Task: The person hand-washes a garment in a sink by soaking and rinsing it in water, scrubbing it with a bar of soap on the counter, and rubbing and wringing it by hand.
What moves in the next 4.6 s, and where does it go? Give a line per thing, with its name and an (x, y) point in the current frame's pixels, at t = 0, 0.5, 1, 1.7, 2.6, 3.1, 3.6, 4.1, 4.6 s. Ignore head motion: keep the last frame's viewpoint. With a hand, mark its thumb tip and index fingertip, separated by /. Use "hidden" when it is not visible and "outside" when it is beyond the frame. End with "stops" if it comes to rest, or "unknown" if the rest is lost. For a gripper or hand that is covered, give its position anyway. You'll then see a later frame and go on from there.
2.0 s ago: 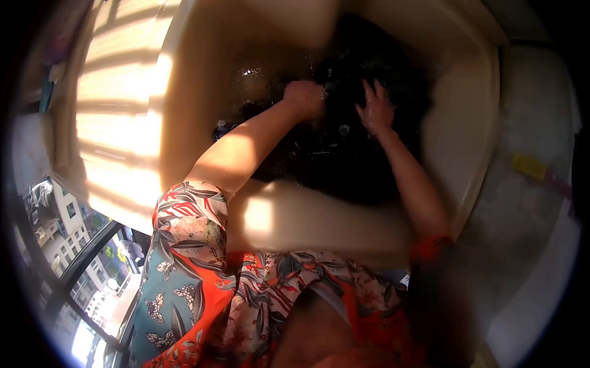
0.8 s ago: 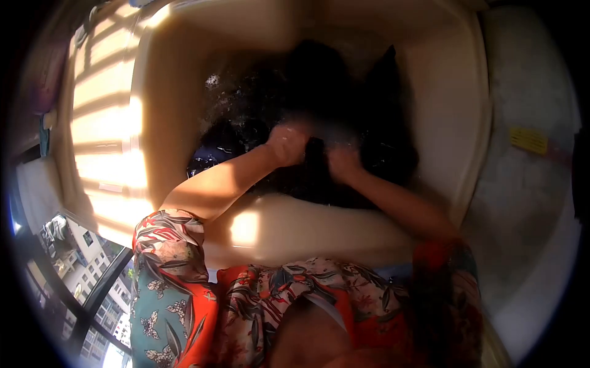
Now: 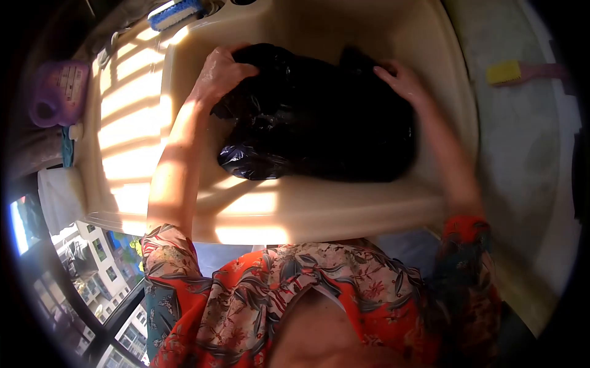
dark navy jacket: (313, 115) (308, 122) (323, 113) (307, 110) (300, 120) (197, 106) (220, 84) (215, 88) (235, 96)
blue and white scrub brush: (175, 13) (175, 13) (175, 13) hidden hidden hidden outside (215, 6) (188, 41)
left hand: (261, 74)/(263, 53) (275, 76)/(285, 74) (285, 82)/(295, 84) (269, 75)/(271, 69) (230, 92)/(234, 67) (115, 58)/(112, 39) (225, 133)/(234, 102) (231, 135)/(236, 99) (233, 124)/(247, 100)
right hand: (371, 70)/(378, 62) (302, 89)/(302, 73) (280, 87)/(288, 93) (317, 71)/(313, 62) (322, 88)/(324, 73) (174, 120)/(155, 82) outside (238, 12)/outside (207, 42)/(192, 22)

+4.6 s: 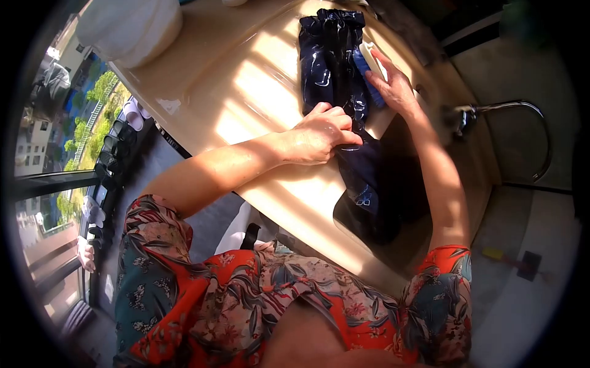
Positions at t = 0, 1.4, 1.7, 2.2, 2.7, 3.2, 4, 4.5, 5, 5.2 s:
dark navy jacket: (355, 133) (379, 127) (372, 118) (412, 172) (405, 191) (400, 185) (404, 192) (398, 199) stops
blue and white scrub brush: (371, 69) (422, 58) (430, 64) (430, 64) (430, 64) hidden hidden hidden hidden hidden
left hand: (334, 147)/(359, 144) (363, 158)/(383, 161) (363, 160)/(383, 160) (409, 103)/(393, 96) (425, 181)/(426, 133) (401, 162)/(410, 137) (410, 154)/(417, 149) (408, 174)/(416, 156) (408, 151)/(413, 159) (413, 151)/(417, 157)
right hand: (366, 78)/(371, 53) (415, 50)/(429, 40) (345, 43)/(367, 24) (431, 161)/(439, 144) (449, 183)/(441, 162) (437, 172)/(430, 157) (444, 200)/(429, 167) (423, 184)/(422, 165) (433, 194)/(425, 167) (430, 196)/(420, 169)

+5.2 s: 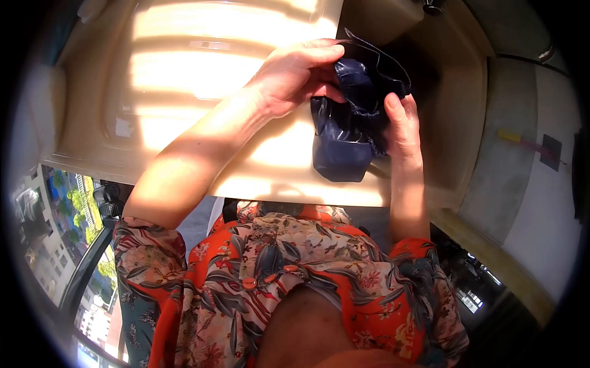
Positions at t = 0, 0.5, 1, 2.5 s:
dark navy jacket: (358, 110) (412, 110) (347, 95) (344, 79)
left hand: (344, 47)/(357, 51) (324, 79)/(339, 51) (291, 96)/(302, 73) (277, 24)/(274, 17)
right hand: (391, 98)/(371, 63) (504, 116)/(507, 104) (370, 113)/(372, 70) (392, 99)/(390, 98)

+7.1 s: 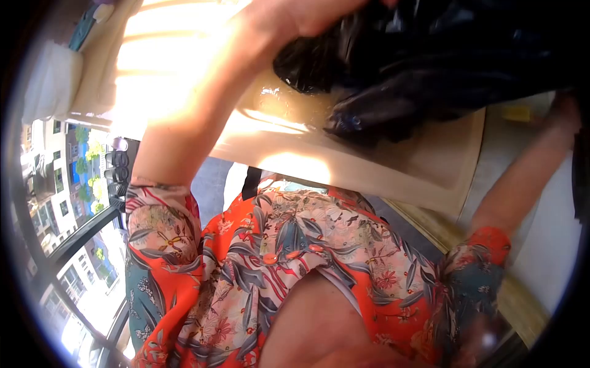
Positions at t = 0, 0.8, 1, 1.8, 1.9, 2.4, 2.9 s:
dark navy jacket: (419, 60) (422, 87) (368, 98) (369, 101) (372, 98) (374, 97) (380, 108)
left hand: (406, 46)/(421, 36) (397, 118)/(402, 112) (380, 158)/(385, 152) (387, 176)/(400, 172) (390, 175)/(403, 171) (395, 119)/(410, 102) (380, 101)/(393, 83)
right hand: (542, 52)/(536, 37) (479, 92)/(471, 76) (464, 117)/(465, 105) (424, 150)/(422, 139) (439, 134)/(436, 126) (402, 98)/(394, 87) (428, 93)/(422, 85)

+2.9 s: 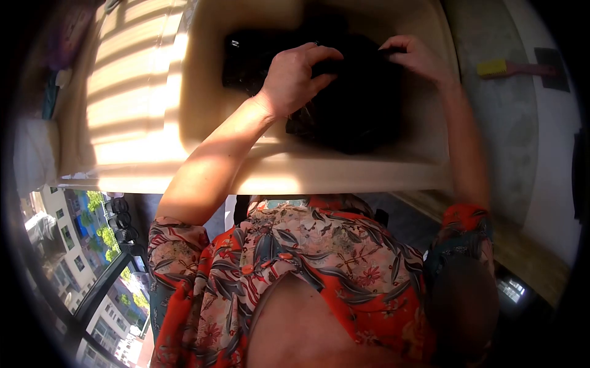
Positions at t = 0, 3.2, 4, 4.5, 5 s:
dark navy jacket: (336, 87) (319, 29) (378, 27) (293, 23) (175, 52)
right hand: (384, 59)/(376, 54) (467, 6)/outside unknown

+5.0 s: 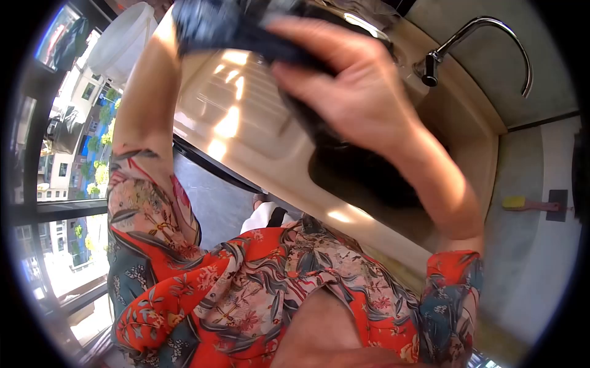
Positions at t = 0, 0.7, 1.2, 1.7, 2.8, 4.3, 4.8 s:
dark navy jacket: (318, 83) (384, 113) (351, 113) (348, 134) (255, 114) (309, 104) (328, 111)
white plastic bucket: (122, 44) (122, 44) (122, 44) (122, 44) (154, 47) (173, 26) (173, 26)
small bar of soap: hidden hidden hidden hidden hidden (354, 43) (406, 70)
left hand: outside (354, 90)/(345, 80) (226, 112)/(223, 100) (239, 136)/(244, 126) (116, 34)/(123, 8) (274, 141)/(275, 131) (257, 173)/(272, 137)
right hand: (278, 80)/(265, 45) (465, 68)/(479, 72) outside (376, 213)/(371, 186) (175, 39)/(183, 28) (342, 47)/(346, 46) (397, 71)/(401, 76)

